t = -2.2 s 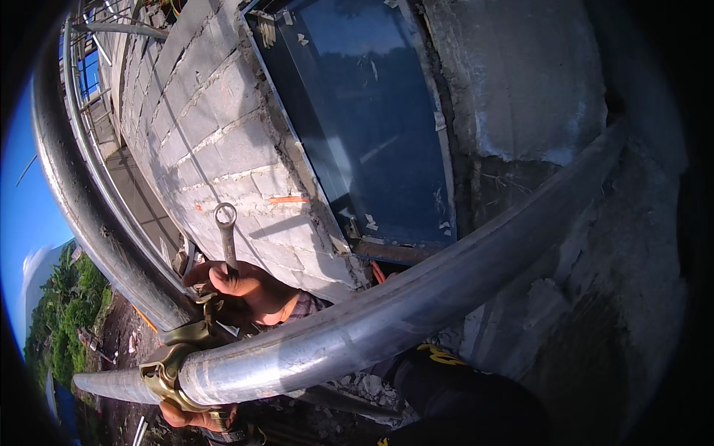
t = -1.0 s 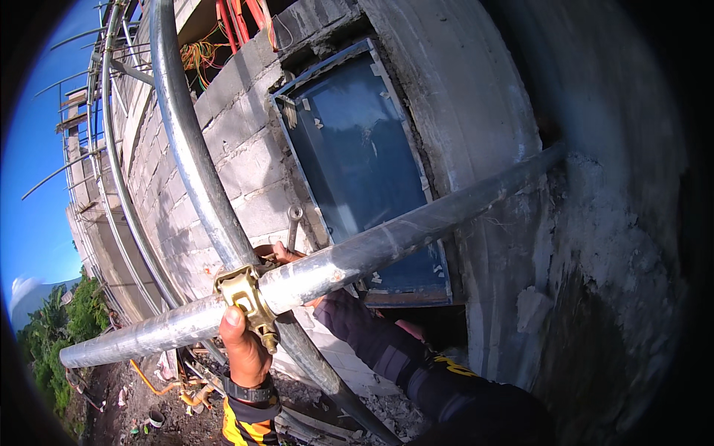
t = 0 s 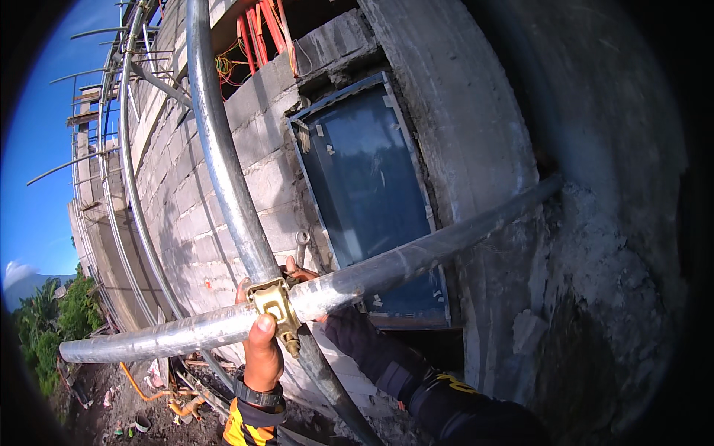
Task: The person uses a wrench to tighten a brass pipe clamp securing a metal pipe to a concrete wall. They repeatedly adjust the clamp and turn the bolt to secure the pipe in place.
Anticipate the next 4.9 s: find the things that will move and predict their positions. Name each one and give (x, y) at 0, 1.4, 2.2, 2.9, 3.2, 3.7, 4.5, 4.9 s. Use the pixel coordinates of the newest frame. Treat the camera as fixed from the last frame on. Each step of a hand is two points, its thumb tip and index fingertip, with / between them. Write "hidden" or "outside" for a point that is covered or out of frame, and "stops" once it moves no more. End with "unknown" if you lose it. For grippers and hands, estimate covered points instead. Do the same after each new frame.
steel combination wrench: (300, 256) (294, 259) (300, 260) (305, 261) (303, 267) (290, 270) (306, 328) (300, 333)
brass scaffold clamp: (274, 308) (256, 315) (319, 313) (276, 317) (271, 323) (258, 326) (239, 323) (234, 328)
short galvanized steel pipe: (351, 283) (341, 289) (342, 315) (337, 298) (343, 301) (339, 299) (313, 277) (323, 285)
left hand: (264, 320)/(255, 284) (239, 319)/(254, 291) (236, 326)/(258, 267) (260, 328)/(265, 295) (264, 335)/(272, 308) (246, 334)/(259, 303) (205, 321)/(215, 295) (200, 325)/(209, 303)
right hand: (295, 267)/(275, 274) (285, 261)/(285, 282) (304, 251)/(277, 255) (292, 267)/(279, 274) (285, 276)/(278, 279) (287, 264)/(284, 288) (279, 277)/(278, 283) (274, 272)/(270, 281)

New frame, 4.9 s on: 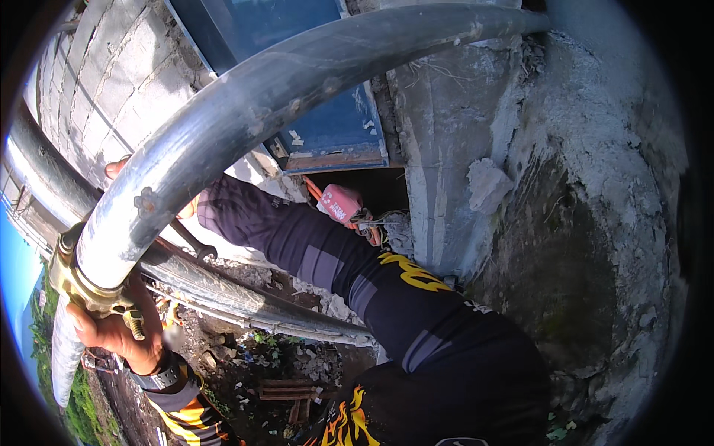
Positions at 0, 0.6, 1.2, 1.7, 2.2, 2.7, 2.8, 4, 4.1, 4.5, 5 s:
steel combination wrench: (180, 230) (183, 237) (188, 232) (222, 207) (316, 148) (321, 156) (320, 155) (350, 174) (353, 203) (326, 347) (356, 258)
brass scaffold clamp: (87, 284) (86, 281) (89, 283) (91, 282) (90, 278) (99, 275) (99, 276) (120, 262) stops
short galvanized steel pipe: (190, 151) (224, 142) (221, 144) (235, 136) (251, 111) (228, 136) (222, 141) (152, 220) (166, 212) (210, 175) (229, 196)
left hand: (63, 303)/(71, 255) (75, 303)/(82, 254) (74, 303)/(82, 255) (76, 301)/(87, 255) (83, 295)/(89, 244) (94, 297)/(94, 244) (90, 306)/(92, 246) (73, 369)/(66, 346) (71, 368)/(64, 337) (74, 363)/(73, 326) (96, 365)/(94, 337)
right hand: (123, 163)/(122, 178) (130, 164)/(122, 185) (127, 176)/(124, 194) (117, 171)/(121, 199) (360, 59)/(340, 53) (368, 50)/(365, 53) (368, 50)/(364, 53) (428, 75)/(368, 73) (413, 103)/(357, 104) (312, 320)/(309, 340) (347, 258)/(318, 242)

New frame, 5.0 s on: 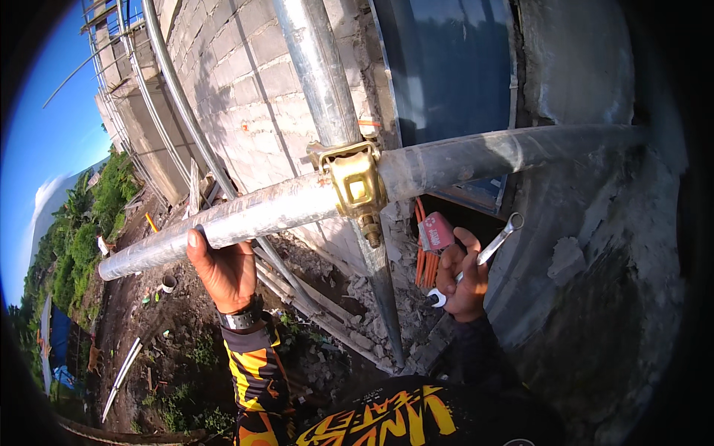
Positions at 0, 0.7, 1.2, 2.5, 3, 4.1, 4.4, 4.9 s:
steel combination wrench: (480, 260) (452, 262) (356, 238) (409, 238) (425, 195) (492, 186) (497, 186) (532, 216)
brass scaffold clamp: (355, 181) (355, 181) (355, 181) (355, 181) (355, 181) (355, 181) (360, 171) (342, 172)
short galvanized steel pipe: (418, 168) (399, 173) (424, 155) (444, 167) (440, 164) (418, 172) (426, 169) (422, 214)
left hand: (183, 236)/(197, 213) (172, 243)/(189, 212) (181, 236)/(200, 203) (208, 228)/(225, 197) (201, 236)/(217, 203) (304, 292)/(285, 271) (371, 219)/(402, 181) (319, 176)/(355, 142)
right hand: (477, 255)/(453, 238) (402, 261)/(406, 247) (347, 243)/(389, 245) (402, 241)/(410, 231) (403, 190)/(398, 174) (450, 157)/(443, 157) (451, 160)/(444, 154) (495, 197)/(490, 155)

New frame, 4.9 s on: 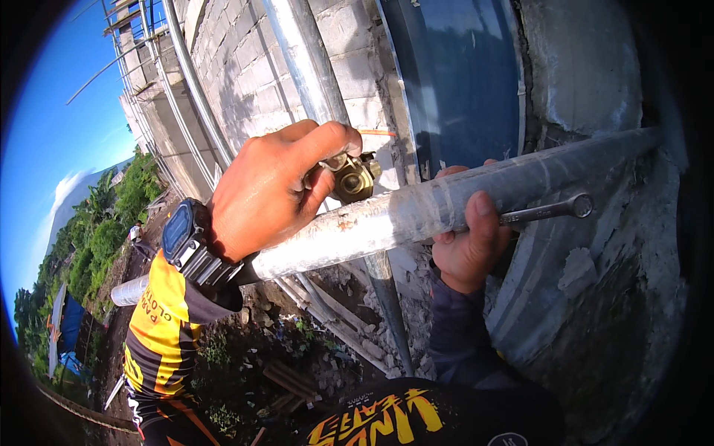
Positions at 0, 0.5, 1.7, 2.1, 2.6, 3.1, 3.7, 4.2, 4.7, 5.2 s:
steel combination wrench: (522, 215) (546, 236) (514, 275) (504, 273) (503, 254) (433, 275) (431, 260) (436, 252) (436, 261) (422, 256)
brass scaffold clamp: (348, 176) (323, 204) (384, 285) (379, 269) (368, 241) (359, 233) (351, 230) (358, 226) (364, 224) (361, 237)
short galvanized steel pipe: (413, 213) (419, 255) (434, 299) (426, 287) (413, 273) (397, 261) (388, 245) (398, 238) (402, 236) (411, 233)
left hand: (315, 175)/(344, 144) (284, 246)/(278, 208) (363, 329)/(368, 330) (348, 259)/(383, 268) (349, 292)/(384, 267) (355, 267)/(372, 271) (338, 307)/(332, 245) (351, 263)/(335, 194) (356, 283)/(341, 218) (343, 211)/(330, 158)
right hand: (480, 195)/(481, 157) (521, 228)/(518, 175) (481, 292)/(488, 251) (465, 285)/(473, 245) (449, 302)/(455, 226) (383, 277)/(401, 229) (391, 250)/(399, 226) (396, 244)/(398, 228) (400, 291)/(389, 254) (365, 264)/(371, 236)

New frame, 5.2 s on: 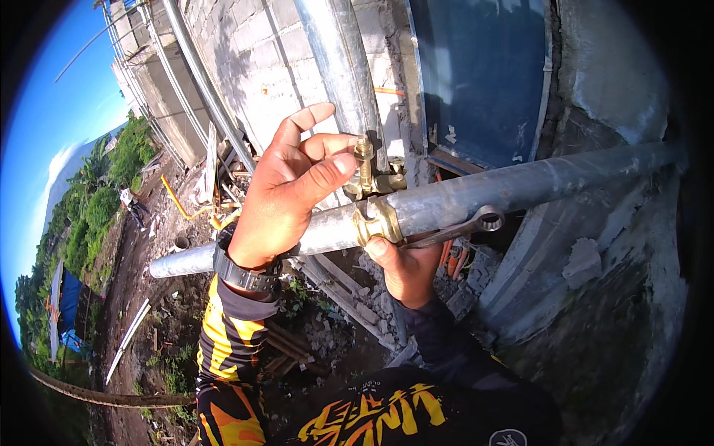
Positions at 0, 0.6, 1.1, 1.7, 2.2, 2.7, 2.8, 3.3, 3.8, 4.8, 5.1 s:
steel combination wrench: (441, 235) (440, 234) (442, 233) (453, 194) (452, 178) (437, 183) (444, 181) (458, 179) (511, 157) (475, 155) (467, 157)
brass scaffold clamp: (375, 212) (376, 214) (372, 207) (363, 173) (378, 160) (371, 153) (367, 158) hidden hidden hidden hidden
short galvanized steel pipe: (430, 207) (429, 205) (427, 209) (432, 168) (440, 159) (448, 153) (441, 155) (428, 157) (202, 216) (256, 182) (449, 137)
left hand: (353, 178)/(337, 112) (353, 210)/(368, 184) (357, 240)/(348, 178) (303, 222)/(326, 150) (340, 188)/(357, 133) (350, 157)/(335, 141) (333, 169)/(345, 141) (372, 133)/(336, 135) (392, 138)/(355, 134) (386, 181)/(370, 159) (380, 184)/(374, 161)
right hand: (375, 241)/(382, 208) (371, 237)/(377, 208) (373, 243)/(379, 205) (363, 198)/(386, 134) (356, 195)/(374, 144) (347, 195)/(367, 147) (350, 193)/(374, 140) (359, 192)/(385, 138) (367, 187)/(381, 132) (351, 175)/(375, 118) (345, 177)/(372, 115)

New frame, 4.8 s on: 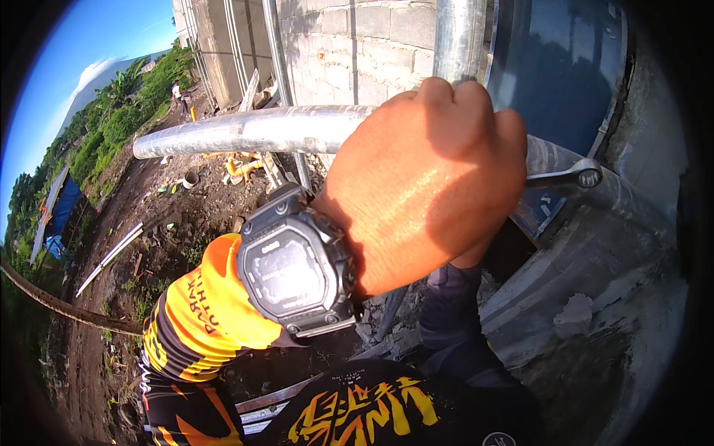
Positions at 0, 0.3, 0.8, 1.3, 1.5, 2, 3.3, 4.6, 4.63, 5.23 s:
steel combination wrench: (544, 180) (538, 178) (508, 176) (484, 160) (495, 156) (544, 172) (493, 106) (519, 131) (507, 144) (601, 131)
brass scaffold clamp: hidden hidden (461, 121) (432, 116) (441, 111) (466, 119) (439, 69) (477, 90) stops
short galvanized steel pipe: (335, 129) (529, 157) (519, 155) (546, 160) (546, 153) (530, 143) (542, 111) (536, 105) (537, 106) (543, 116)
left hand: (480, 171)/(475, 147) (475, 172)/(478, 150) (446, 138)/(439, 124) (294, 145)/(336, 121) (297, 112)/(318, 77) (341, 120)/(338, 75) (401, 59)/(422, 42) (446, 72)/(454, 62) (445, 72)/(453, 62) (449, 74)/(455, 68)
right hand: (438, 155)/(465, 114) (434, 155)/(466, 111) (431, 149)/(454, 123) (409, 149)/(455, 109) (416, 154)/(458, 100) (460, 154)/(485, 97) (482, 124)/(466, 97) (522, 140)/(543, 152) (496, 144)/(516, 150) (620, 158)/(607, 130)

